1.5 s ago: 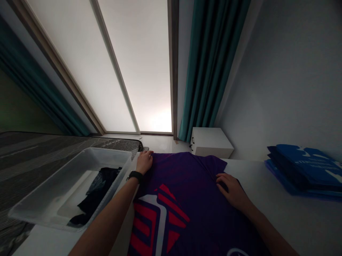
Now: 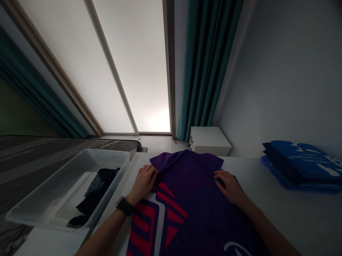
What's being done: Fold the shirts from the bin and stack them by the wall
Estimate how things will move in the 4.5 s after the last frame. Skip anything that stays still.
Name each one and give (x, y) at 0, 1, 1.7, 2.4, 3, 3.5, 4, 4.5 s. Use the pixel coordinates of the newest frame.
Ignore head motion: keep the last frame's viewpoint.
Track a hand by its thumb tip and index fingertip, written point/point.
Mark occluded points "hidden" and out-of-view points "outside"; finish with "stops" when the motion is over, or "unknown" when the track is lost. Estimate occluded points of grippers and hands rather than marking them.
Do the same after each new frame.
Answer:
left hand: (156, 173)/(158, 176) (152, 158)/(150, 159) (152, 161)/(150, 159) (152, 160)/(151, 161) (152, 160)/(151, 160) (152, 160)/(151, 160) (150, 142)/(148, 141) (149, 133)/(148, 133)
right hand: (216, 181)/(215, 181) (217, 181)/(215, 181) (216, 181)/(215, 181) (216, 181)/(214, 181) (222, 158)/(222, 161) (221, 156)/(221, 157) (230, 136)/(231, 136) (232, 136)/(233, 134)

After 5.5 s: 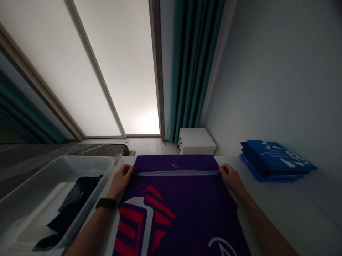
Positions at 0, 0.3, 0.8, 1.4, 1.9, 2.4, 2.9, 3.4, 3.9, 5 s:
left hand: (134, 167)/(132, 171) (138, 173)/(137, 172) (134, 171)/(132, 176) (130, 170)/(130, 170) (130, 171)/(131, 171) (130, 177)/(130, 176) (128, 177)/(129, 177) (129, 178)/(130, 178) (129, 178)/(130, 177) (126, 176)/(129, 176)
right hand: (220, 167)/(222, 171) (217, 171)/(216, 169) (223, 173)/(221, 174) (223, 173)/(221, 172) (221, 176)/(218, 174) (220, 178)/(217, 176) (220, 177)/(217, 175) (221, 178)/(217, 176) (221, 178)/(218, 177) (137, 192)/(134, 183)

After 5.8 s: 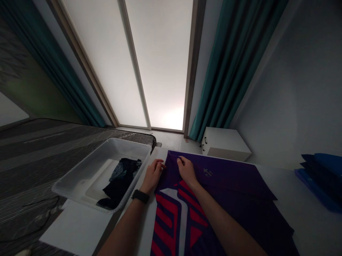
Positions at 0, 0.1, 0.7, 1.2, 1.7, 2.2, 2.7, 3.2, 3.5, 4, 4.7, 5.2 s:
left hand: (161, 162)/(164, 162) (161, 162)/(164, 162) (165, 149)/(168, 148) (167, 151)/(169, 149) (169, 152)/(169, 150) (168, 152)/(169, 151) (166, 153)/(168, 149) (177, 162)/(176, 152) unknown
right hand: (178, 158)/(174, 160) (180, 156)/(177, 161) (177, 159)/(172, 160) (166, 172)/(163, 171) (184, 163)/(183, 155) (182, 165)/(182, 156) (182, 166)/(183, 156) (181, 166)/(184, 156) (181, 166)/(184, 156) (204, 163)/(207, 154) (233, 169)/(236, 161) (241, 170)/(246, 163)

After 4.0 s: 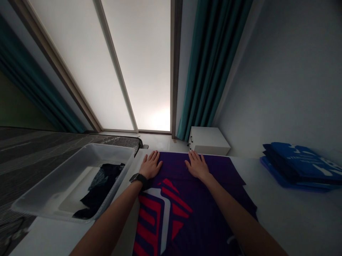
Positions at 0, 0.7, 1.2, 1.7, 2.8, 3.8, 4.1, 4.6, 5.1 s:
purple shirt with red and white print: (192, 205) (193, 204) (192, 204) (193, 205) (193, 205) (191, 199) stops
left hand: (162, 161)/(160, 153) (162, 161)/(161, 152) (162, 161)/(161, 152) (162, 161)/(161, 152) (191, 169)/(190, 158) (229, 183)/(228, 171) stops
right hand: (186, 160)/(189, 152) (212, 163)/(215, 156) (219, 163)/(223, 157) (224, 168)/(226, 161) (229, 170)/(229, 161) (243, 179)/(237, 171) (243, 179)/(244, 180) (246, 181)/(242, 180) (240, 181)/(237, 182)

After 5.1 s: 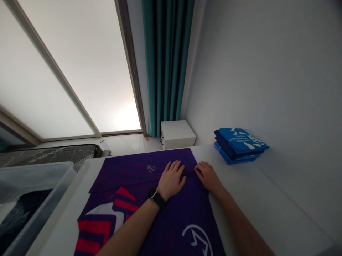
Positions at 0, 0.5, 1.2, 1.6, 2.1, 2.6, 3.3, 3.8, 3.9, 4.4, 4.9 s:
purple shirt with red and white print: (150, 204) (150, 205) (150, 204) (151, 205) (151, 203) (153, 204) (155, 208) (157, 207) (157, 207) (156, 206) (154, 205)
left hand: (185, 176)/(186, 166) (186, 176)/(187, 166) (186, 177)/(189, 170) (182, 171)/(182, 161) (180, 171)/(178, 160) (180, 171)/(178, 160) (127, 166)/(126, 157) (107, 162)/(113, 159) (104, 161)/(111, 160) (105, 160)/(109, 160) (105, 160)/(108, 161)
right hand: (196, 170)/(195, 172) (199, 172)/(196, 173) (199, 170)/(198, 170) (200, 167)/(196, 162) (180, 159)/(179, 150) (182, 159)/(185, 150) (182, 160)/(185, 150) (182, 161)/(185, 151) (182, 160)/(185, 151) (185, 157)/(186, 150) (188, 150)/(186, 149)

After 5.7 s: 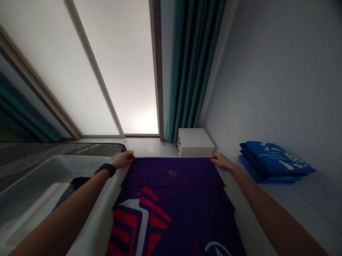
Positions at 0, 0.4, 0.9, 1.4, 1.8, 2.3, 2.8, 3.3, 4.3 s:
purple shirt with red and white print: (174, 209) (174, 206) (174, 205) (175, 216) (178, 248) (178, 252) (178, 250) stops
left hand: (134, 160)/(133, 161) (134, 157)/(135, 158) (131, 152)/(132, 152) unknown
right hand: (210, 159)/(210, 161) (209, 157)/(208, 157) (213, 152)/(211, 152) (222, 157)/(220, 155) (234, 177)/(233, 175) (239, 214)/(234, 215) (238, 216)/(232, 207) (237, 216)/(232, 209) (238, 218)/(232, 212)

